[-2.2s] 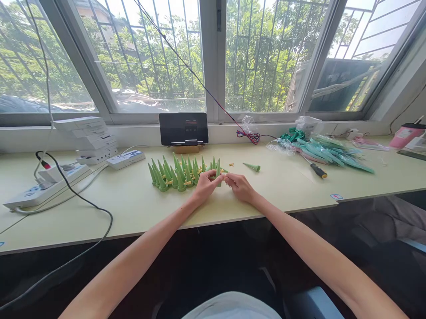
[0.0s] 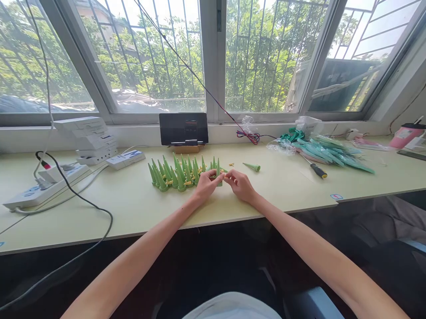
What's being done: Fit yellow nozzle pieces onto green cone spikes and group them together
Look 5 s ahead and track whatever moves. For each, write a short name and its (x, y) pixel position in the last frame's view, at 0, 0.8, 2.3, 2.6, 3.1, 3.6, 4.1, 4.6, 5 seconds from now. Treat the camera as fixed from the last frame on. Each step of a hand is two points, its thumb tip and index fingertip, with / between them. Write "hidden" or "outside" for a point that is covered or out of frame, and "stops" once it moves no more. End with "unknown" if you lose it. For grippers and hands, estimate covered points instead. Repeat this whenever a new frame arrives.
green cone spike: (216, 177) (217, 177) (221, 171) (221, 172) (224, 169) (223, 172) (225, 178) (233, 174) (231, 175)
left hand: (227, 175)/(225, 178) (227, 177)/(225, 179) (221, 170)/(222, 173) (221, 170)/(223, 172) (224, 173)/(225, 172) (225, 174)/(223, 170) (227, 180)/(226, 179) (226, 180)/(224, 185) (229, 189)/(225, 196)
right hand: (225, 178)/(226, 180) (226, 179)/(226, 182) (227, 176)/(228, 180) (227, 176)/(228, 180) (223, 180)/(227, 182) (226, 178)/(227, 181) (226, 176)/(229, 179) (232, 170)/(236, 177) (231, 177)/(232, 178)

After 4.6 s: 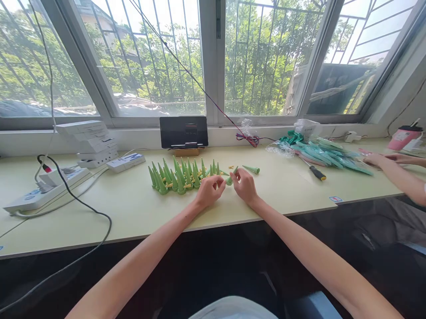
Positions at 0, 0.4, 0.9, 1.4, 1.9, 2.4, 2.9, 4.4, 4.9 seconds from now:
green cone spike: (232, 176) (230, 177) (226, 175) stops
green cone spike: (252, 169) (252, 169) (252, 169) (252, 169) (249, 169) (248, 170) (242, 165) (222, 176) (224, 177)
left hand: (226, 183)/(224, 188) (229, 192)/(224, 199) (229, 193)/(224, 199) (228, 194)/(224, 200) (228, 194)/(223, 200) (227, 196)/(223, 201) (228, 195)/(223, 202) (223, 175)/(225, 176) (226, 178)/(226, 178)
right hand: (232, 173)/(235, 180) (231, 179)/(232, 181) (228, 181)/(228, 175) (237, 171)/(235, 174) (251, 171)/(250, 169) (252, 172)/(250, 172) (245, 168)/(245, 164) (228, 183)/(226, 176) (226, 185)/(227, 176)

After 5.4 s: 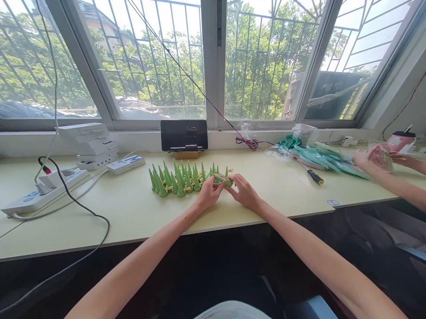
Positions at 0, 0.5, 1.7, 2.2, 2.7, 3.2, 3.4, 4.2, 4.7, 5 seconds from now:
small yellow nozzle piece: (230, 170) (230, 170) (232, 173) (235, 176) (235, 177) (229, 177) (228, 177) (224, 178) stops
left hand: (226, 182)/(226, 180) (223, 179)/(223, 180) (224, 181)/(219, 188) (224, 180)/(219, 187) (222, 179)/(218, 187) (221, 179)/(221, 183) (220, 179)/(221, 183) (220, 179)/(220, 182) (220, 179)/(215, 185) (220, 180)/(216, 186)
right hand: (227, 187)/(226, 182) (237, 175)/(235, 174) (234, 174)/(231, 175) (236, 176)/(234, 177) (237, 174)/(232, 176) (231, 178)/(228, 180) (231, 179)/(228, 180) (229, 180)/(226, 182) (228, 180)/(226, 183) (228, 181)/(227, 185)

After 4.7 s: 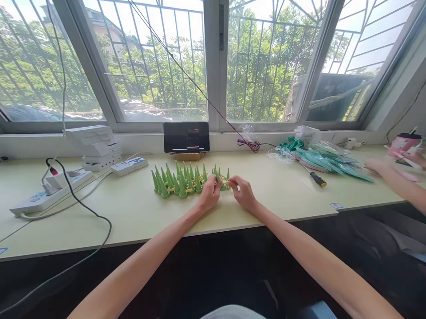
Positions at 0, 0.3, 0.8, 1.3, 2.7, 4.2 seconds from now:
left hand: (221, 181)/(217, 187) (221, 181)/(217, 188) (222, 182)/(217, 188) (223, 181)/(220, 185) (228, 188)/(225, 176) (229, 190)/(227, 178)
right hand: (230, 182)/(228, 185) (230, 182)/(229, 187) (229, 182)/(231, 189) (230, 181)/(232, 189) (227, 185)/(234, 193) (229, 183)/(234, 193)

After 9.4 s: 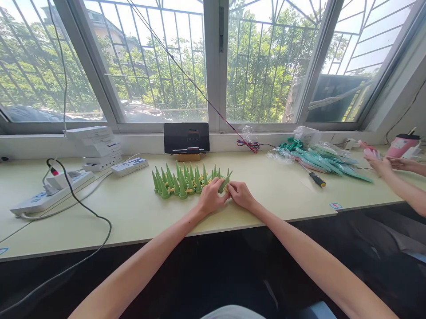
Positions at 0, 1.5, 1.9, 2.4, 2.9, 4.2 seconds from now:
left hand: (229, 191)/(227, 182) (229, 190)/(227, 182) (230, 191)/(228, 181) (228, 189)/(225, 180) (228, 190)/(222, 190) (229, 190)/(225, 186)

